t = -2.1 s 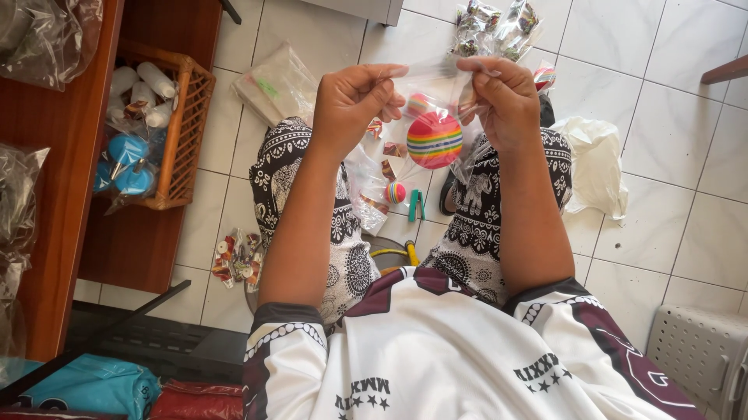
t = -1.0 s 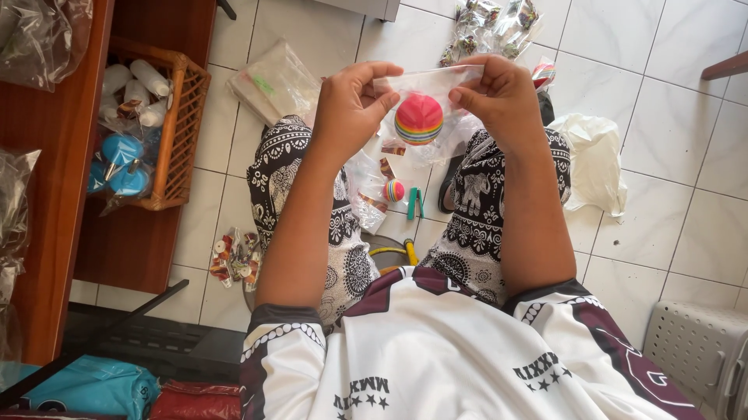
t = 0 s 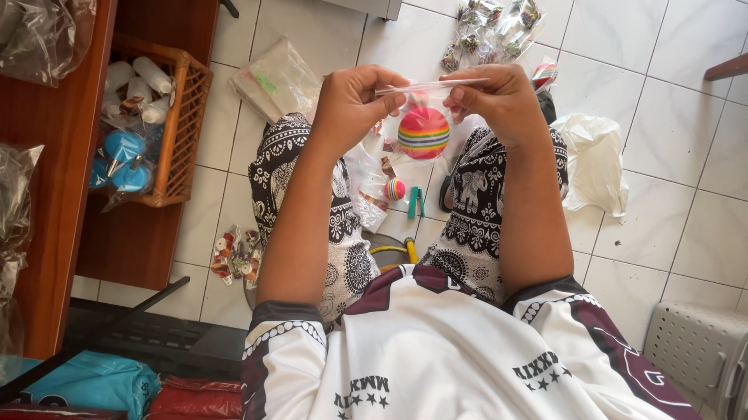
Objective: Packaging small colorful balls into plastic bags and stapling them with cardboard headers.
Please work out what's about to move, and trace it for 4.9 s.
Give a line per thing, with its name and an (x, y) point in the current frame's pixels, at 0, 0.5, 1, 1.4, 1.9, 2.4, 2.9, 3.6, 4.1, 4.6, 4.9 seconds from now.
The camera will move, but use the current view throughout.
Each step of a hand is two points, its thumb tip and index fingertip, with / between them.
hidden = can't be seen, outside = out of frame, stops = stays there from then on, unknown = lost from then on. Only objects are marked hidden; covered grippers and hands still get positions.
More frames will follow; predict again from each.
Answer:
rainbow-striped ball in clear plastic bag: (423, 129) (418, 125) (424, 126) (414, 113) (413, 108) (428, 119) (422, 120) (426, 126) (435, 126) (428, 114) (432, 110)
left hand: (402, 104)/(405, 86) (403, 102)/(406, 85) (390, 110)/(403, 111) (401, 99)/(410, 73) (397, 87)/(399, 83) (406, 83)/(404, 76) (405, 79)/(400, 74) (397, 97)/(404, 87) (392, 109)/(405, 112) (407, 98)/(406, 76) (411, 93)/(408, 89)
right hand: (452, 95)/(446, 76) (449, 92)/(445, 76) (469, 91)/(457, 95) (468, 99)/(449, 99) (436, 84)/(446, 77) (457, 75)/(457, 53) (461, 65)/(459, 73) (462, 94)/(457, 73) (479, 94)/(460, 89) (446, 86)/(455, 70) (456, 70)/(462, 65)

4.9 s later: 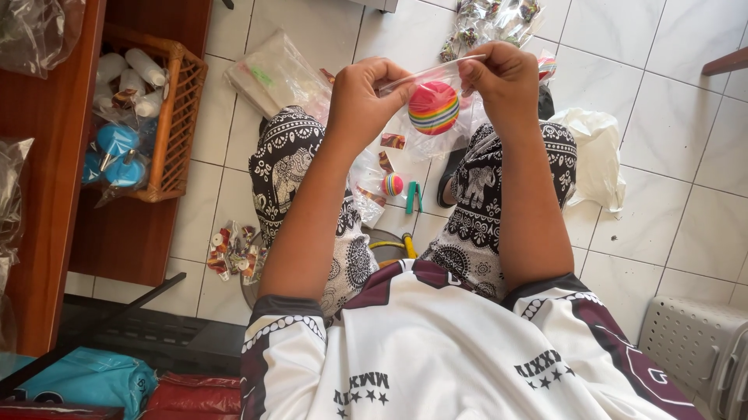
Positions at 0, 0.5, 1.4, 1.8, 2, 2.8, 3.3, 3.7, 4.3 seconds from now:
rainbow-striped ball in clear plastic bag: (434, 106) (427, 101) (411, 104) (419, 99) (408, 96) (339, 88) (315, 94) (334, 105) (386, 142)
red and gold cardboard header: hidden hidden hidden hidden hidden (366, 102) (382, 102) (374, 18) (391, 100)
left hand: (413, 89)/(410, 85) (412, 82)/(406, 80) (399, 81)/(406, 68) (399, 74)/(395, 69) (393, 76)/(387, 65) (324, 81)/(320, 78) (300, 88)/(298, 84) (316, 92)/(312, 86) (371, 122)/(360, 116)
right hand: (458, 66)/(464, 61) (466, 62)/(469, 57) (439, 79)/(445, 57) (437, 63)/(441, 58) (423, 62)/(428, 58) (380, 100)/(367, 95) (365, 114)/(367, 110) (373, 33)/(375, 18) (405, 103)/(406, 92)

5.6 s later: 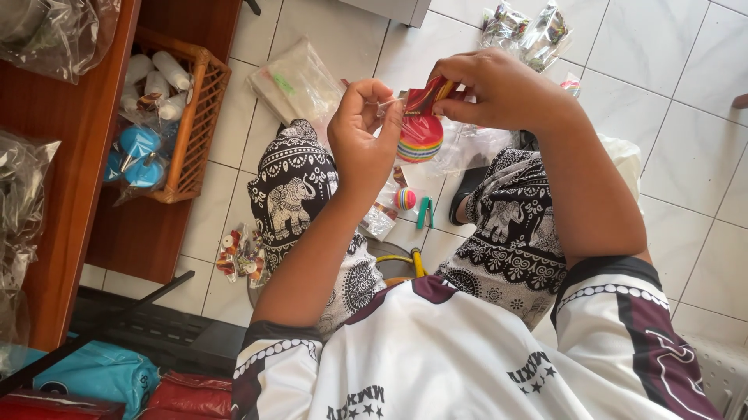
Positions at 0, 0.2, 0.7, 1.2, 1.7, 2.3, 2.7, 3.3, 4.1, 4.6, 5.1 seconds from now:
rainbow-striped ball in clear plastic bag: (418, 136) (421, 135) (428, 131) (421, 127) (418, 117) (392, 100) (367, 79) (376, 82) (404, 113) (443, 125) (441, 111)
red and gold cardboard header: (429, 96) (428, 95) (430, 95) (414, 80) (413, 74) (384, 58) (353, 45) (363, 42) (400, 70) (449, 79) (444, 66)
green stapler: (424, 212) (424, 212) (424, 212) (424, 212) (424, 212) (424, 212) (434, 208) (431, 197) (447, 183) (522, 62) (526, 52)
left hand: (400, 110)/(387, 95) (401, 109)/(389, 90) (412, 108)/(404, 77) (402, 98)/(397, 91) (401, 93)/(394, 88) (373, 78)/(365, 74) (343, 62)/(335, 59) (357, 56)/(348, 61) (393, 83)/(381, 84) (433, 94)/(428, 83) (430, 85)/(424, 81)
right hand: (445, 108)/(442, 91) (445, 107)/(441, 90) (444, 108)/(438, 95) (431, 93)/(435, 77) (431, 71)/(439, 63) (431, 84)/(431, 86) (425, 216)/(446, 213) (420, 221)/(443, 217) (439, 182)/(440, 182) (494, 87)/(504, 64) (480, 67)/(498, 58)

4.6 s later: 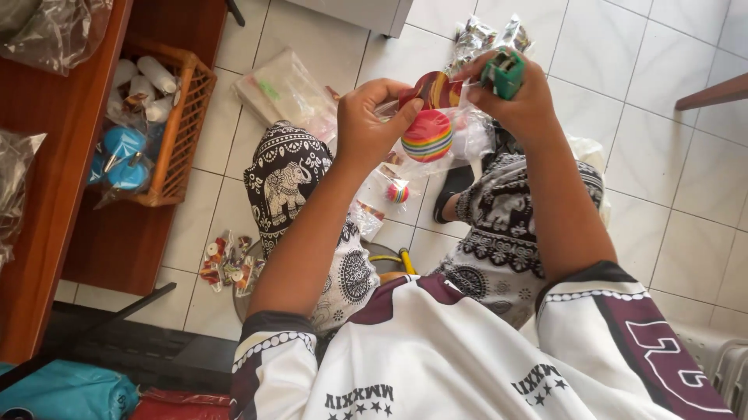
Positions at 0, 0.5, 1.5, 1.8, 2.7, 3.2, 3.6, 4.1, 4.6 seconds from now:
rainbow-striped ball in clear plastic bag: (427, 135) (424, 121) (417, 121) (419, 119) (424, 117) (425, 118) (427, 130) (431, 126) (443, 118)
red and gold cardboard header: (431, 91) (426, 79) (423, 84) (424, 90) (427, 89) (432, 74) (434, 91) (441, 85) (457, 78)
green stapler: (504, 72) (509, 61) (493, 54) (516, 31) (447, 37) (447, 33) (471, 57) (487, 49) (478, 43)
left hand: (417, 106)/(412, 95) (414, 97)/(408, 93) (408, 97)/(404, 92) (412, 100)/(412, 97) (418, 98)/(420, 90) (418, 90)/(416, 88) (423, 107)/(420, 93) (416, 96)/(415, 90) (438, 101)/(436, 94)
right hand: (473, 98)/(482, 77) (460, 80)/(476, 72) (444, 90)/(464, 74) (536, 44)/(513, 20) (479, 35)/(452, 51) (493, 15)/(463, 27) (444, 102)/(460, 74) (450, 90)/(466, 67) (513, 42)/(477, 41)

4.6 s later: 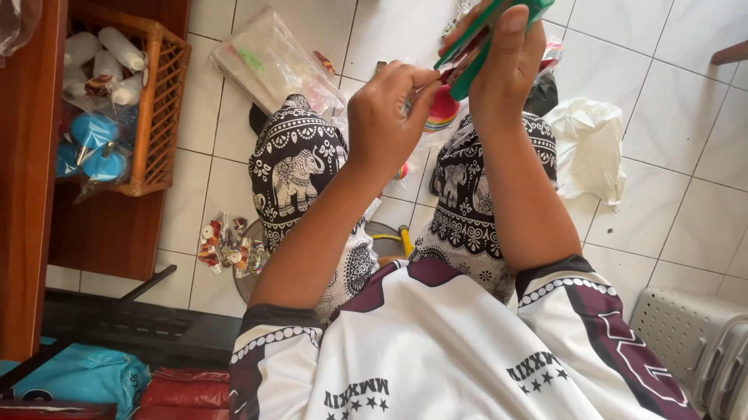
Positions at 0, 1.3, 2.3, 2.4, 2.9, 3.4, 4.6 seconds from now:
rainbow-striped ball in clear plastic bag: (441, 108) (430, 95) (437, 93) (451, 79) (460, 74) (434, 66) (239, 245)
red and gold cardboard header: (458, 61) hidden (463, 46) (488, 28) (499, 17) (443, 25) hidden
green stapler: (485, 41) (474, 30) (545, 43) (563, 41) (569, 39) (519, 71) (459, 86)
left hand: (436, 88)/(433, 80) (449, 88)/(442, 68) (414, 73)/(400, 34) (434, 92)/(417, 61) (425, 75)/(414, 80) (451, 113)/(413, 15) (221, 240)/(211, 241)
right hand: (528, 23)/(483, 17) (481, 8)/(465, 29) (486, 70)/(513, 46) (504, 59)/(533, 35) (520, 47)/(545, 30) (484, 78)/(490, 64) (443, 77)/(449, 68)

